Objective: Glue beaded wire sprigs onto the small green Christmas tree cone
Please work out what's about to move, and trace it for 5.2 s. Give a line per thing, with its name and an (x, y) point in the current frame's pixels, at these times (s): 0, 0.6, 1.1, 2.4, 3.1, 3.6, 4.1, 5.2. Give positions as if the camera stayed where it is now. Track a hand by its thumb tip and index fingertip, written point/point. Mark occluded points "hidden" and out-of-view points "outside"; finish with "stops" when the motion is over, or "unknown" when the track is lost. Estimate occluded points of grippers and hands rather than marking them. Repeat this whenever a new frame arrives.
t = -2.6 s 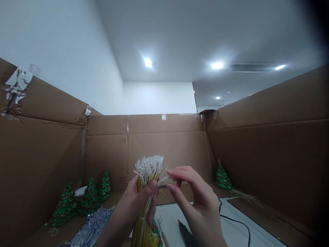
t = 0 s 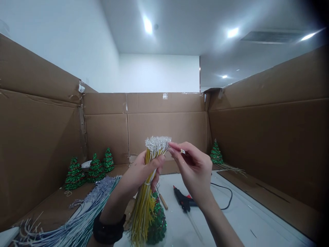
small bunch of yellow and white LED wires: (183, 154) (181, 179) (187, 152) (191, 173) (192, 173) (191, 172) (192, 171) (229, 150)
left hand: (166, 154)/(160, 166) (167, 151)/(162, 161) (172, 162)/(164, 166) (168, 153)/(165, 165) (167, 151)/(164, 164) (169, 153)/(165, 164) (167, 151)/(164, 166) (170, 160)/(165, 169)
right hand: (172, 150)/(167, 148) (166, 152)/(168, 152) (205, 135)/(196, 141) (171, 151)/(174, 154) (170, 150)/(171, 148) (169, 152)/(170, 144) (169, 152)/(170, 147) (281, 135)/(269, 136)

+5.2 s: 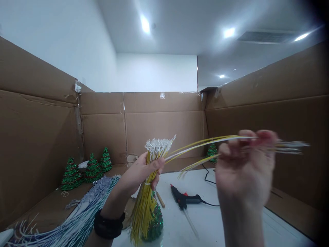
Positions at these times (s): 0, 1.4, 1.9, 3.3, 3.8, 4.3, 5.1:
small bunch of yellow and white LED wires: (221, 148) (192, 155) (189, 153) (173, 158) (187, 174) (179, 174) (175, 166)
left hand: (165, 158)/(160, 168) (165, 157)/(159, 170) (165, 156)/(159, 171) (151, 144)/(162, 157) (162, 151)/(160, 163) (162, 153)/(158, 164) (167, 160)/(159, 162)
right hand: (268, 133)/(257, 133) (169, 148)/(168, 145) (169, 149)/(169, 149) (155, 159)/(157, 155) (167, 148)/(173, 149) (161, 149)/(158, 153) (177, 139)/(169, 143)

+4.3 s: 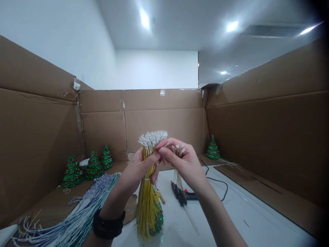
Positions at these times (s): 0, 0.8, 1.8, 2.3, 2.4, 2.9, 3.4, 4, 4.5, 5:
large bundle of yellow LED wires: (146, 178) (144, 181) (138, 184) (51, 207) (50, 217) (64, 214) stops
small bunch of yellow and white LED wires: (178, 172) (177, 162) hidden hidden (208, 161) (180, 175) (176, 174) stops
single yellow and white LED wire sprig: hidden hidden hidden hidden hidden hidden hidden (185, 161) (162, 164) (161, 151)
left hand: (161, 150)/(157, 161) (166, 157)/(158, 160) (165, 177)/(160, 168) (99, 176)/(92, 179) (93, 177)/(83, 182) (121, 156)/(118, 155) (127, 157)/(125, 154) (132, 152)/(132, 150) (162, 147)/(167, 148) (161, 150)/(161, 155)
right hand: (160, 147)/(157, 150) (176, 136)/(168, 140) unknown

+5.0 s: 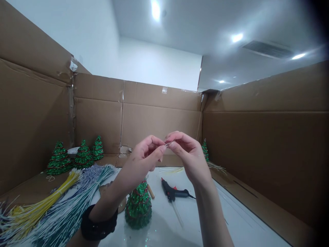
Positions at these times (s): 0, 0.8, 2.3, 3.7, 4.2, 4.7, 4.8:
single yellow and white LED wire sprig: (166, 146) (167, 149) (166, 145) (153, 119) (160, 123) (183, 156) (187, 158)
left hand: (166, 146)/(164, 150) (170, 150)/(166, 156) (167, 148)/(167, 151) (139, 136)/(138, 139) (143, 140)/(141, 142) (153, 152)/(154, 157) (155, 153)/(156, 158)

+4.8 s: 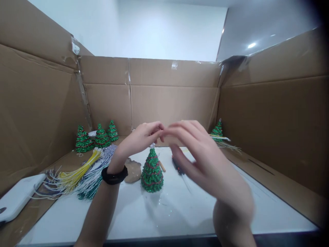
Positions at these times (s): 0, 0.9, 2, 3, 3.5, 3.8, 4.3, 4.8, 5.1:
single yellow and white LED wire sprig: (198, 134) (167, 148) (159, 173) (158, 171) (162, 165) (165, 164) (162, 166) (160, 167) (158, 168)
green Christmas tree cone with red trim and star: (152, 172) (155, 172) (142, 168) (140, 164) (144, 163) (147, 162) (145, 169) stops
left hand: (164, 131)/(165, 136) (160, 164)/(152, 151) (147, 174)/(155, 168) (136, 151)/(136, 153) unknown
right hand: (176, 151)/(161, 146) (165, 146)/(165, 150) (162, 174)/(160, 176) (160, 169)/(158, 170) (164, 163)/(162, 164) (166, 163)/(164, 165) (164, 164)/(163, 167) (161, 167)/(159, 169) (160, 167)/(159, 170)

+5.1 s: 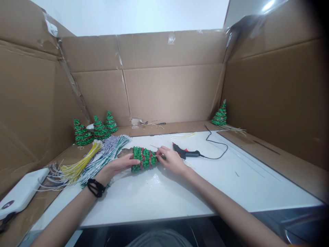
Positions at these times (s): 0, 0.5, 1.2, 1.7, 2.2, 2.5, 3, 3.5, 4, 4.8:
left hand: (142, 162)/(147, 157) (144, 169)/(150, 157) (140, 165)/(147, 159) (146, 161)/(149, 156) (144, 162)/(148, 158) (142, 164)/(148, 158) (143, 164)/(148, 160) (142, 163)/(147, 161) (138, 166)/(145, 162) (137, 165)/(144, 163)
right hand: (159, 155)/(158, 158) (160, 156)/(159, 158) (161, 155)/(157, 156) (161, 156)/(156, 152) (163, 153)/(162, 157) (163, 154)/(164, 158) (166, 155)/(166, 159) (161, 156)/(162, 160) (166, 155)/(167, 160) (157, 159)/(158, 163)

